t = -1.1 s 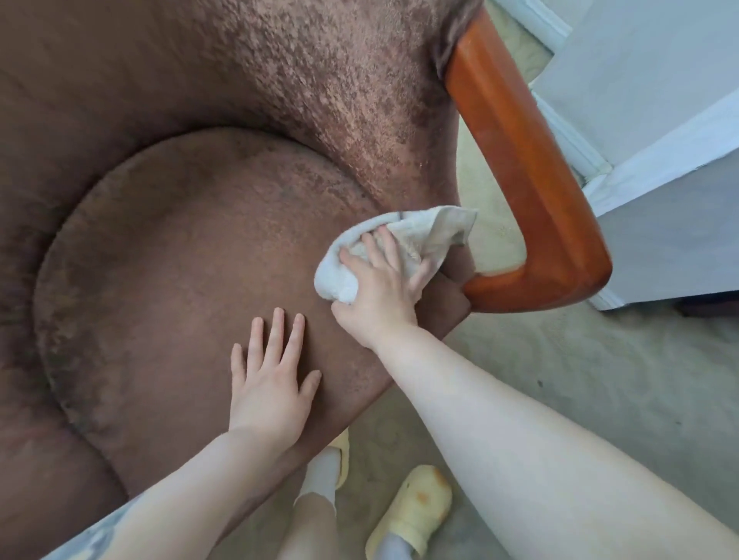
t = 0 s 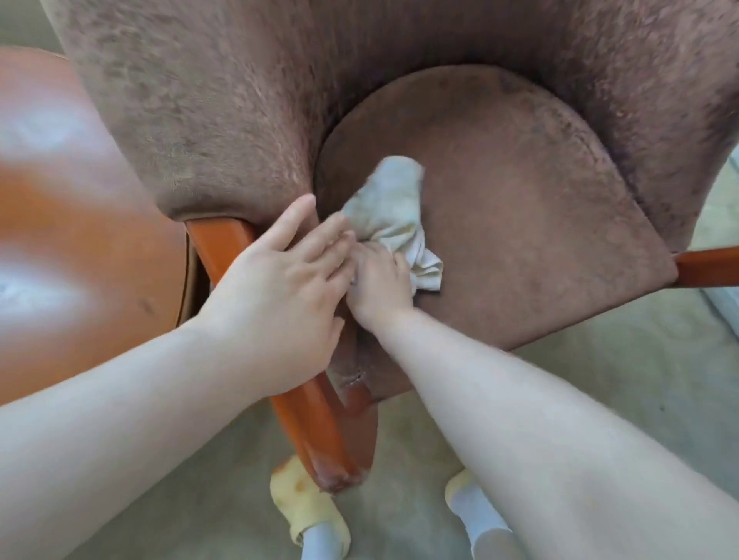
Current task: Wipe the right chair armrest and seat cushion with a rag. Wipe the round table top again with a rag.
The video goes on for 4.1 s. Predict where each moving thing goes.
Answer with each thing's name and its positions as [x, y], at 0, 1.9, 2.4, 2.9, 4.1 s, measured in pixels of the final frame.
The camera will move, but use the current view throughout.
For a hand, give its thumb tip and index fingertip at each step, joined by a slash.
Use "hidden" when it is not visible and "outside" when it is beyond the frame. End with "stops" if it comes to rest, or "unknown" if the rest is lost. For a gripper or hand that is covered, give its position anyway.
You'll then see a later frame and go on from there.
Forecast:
white cleaning rag: [393, 219] [288, 325] [327, 269] [74, 307] outside
right hand: [358, 267]/[345, 243] [309, 477]/[297, 390] [263, 408]/[249, 316] [27, 385]/outside outside

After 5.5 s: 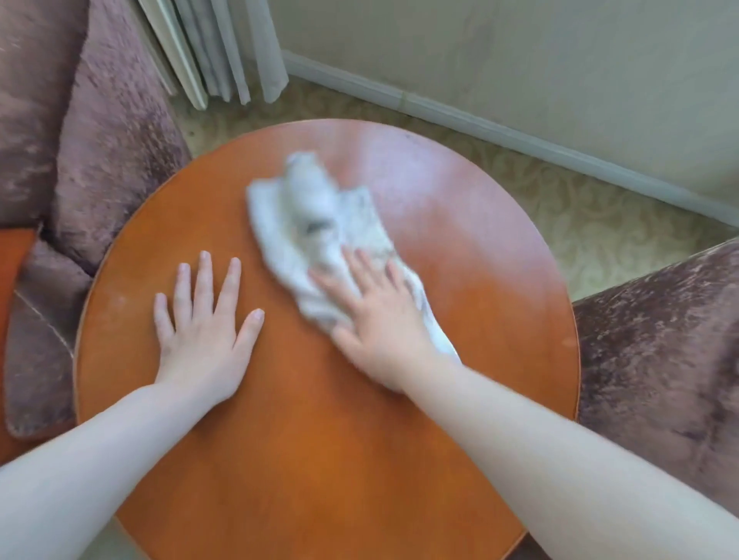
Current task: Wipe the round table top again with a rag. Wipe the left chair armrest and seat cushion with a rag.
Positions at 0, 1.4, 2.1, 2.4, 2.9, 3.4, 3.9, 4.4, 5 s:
white cleaning rag: [323, 248] [112, 440] [395, 498] [218, 379] outside outside [87, 479] outside outside
left hand: [256, 308]/[231, 260] [18, 510]/[24, 396] [32, 501]/[73, 428] outside outside outside outside outside/[4, 213] outside
right hand: [334, 324]/[314, 272] [104, 529]/[79, 472] outside/[401, 525] [195, 377]/[209, 354] outside outside/[12, 473] [45, 512]/[90, 485] outside outside

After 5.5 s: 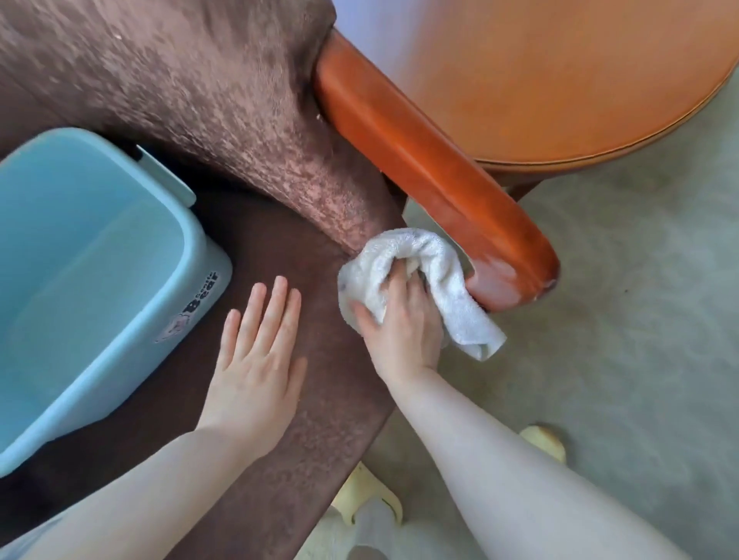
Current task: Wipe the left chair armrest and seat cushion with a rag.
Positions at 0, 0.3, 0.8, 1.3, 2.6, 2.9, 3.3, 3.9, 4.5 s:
white cleaning rag: [416, 271] [426, 297] [390, 304] [350, 326] [102, 519] outside outside hidden outside
left hand: [300, 354]/[295, 288] [310, 336]/[303, 273] [280, 384]/[281, 332] [241, 385]/[237, 333] outside outside outside outside outside
right hand: [361, 306]/[401, 267] [389, 336]/[398, 302] [391, 334]/[373, 289] [307, 366]/[292, 333] [119, 552]/[70, 536] outside outside unknown

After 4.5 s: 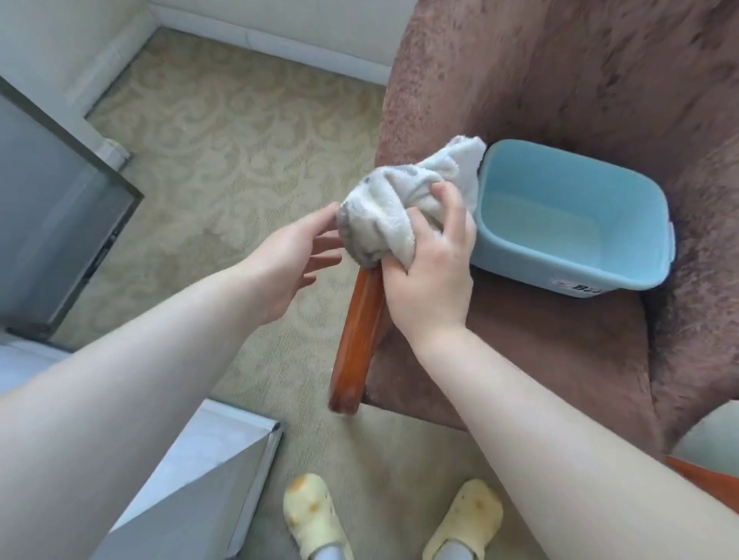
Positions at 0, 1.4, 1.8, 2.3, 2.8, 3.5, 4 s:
white cleaning rag: [404, 202] [406, 381] [418, 396] [414, 207] [405, 203] [394, 365] outside
left hand: [341, 206]/[362, 225] [392, 279]/[379, 217] [390, 277]/[375, 215] [336, 219]/[371, 219] [323, 176]/[375, 201] [397, 288]/[360, 228] [609, 109]/[556, 67]
right hand: [391, 247]/[391, 227] [373, 470]/[366, 438] [426, 398]/[413, 392] [392, 195]/[432, 170] [373, 209]/[421, 182] [416, 398]/[381, 365] outside

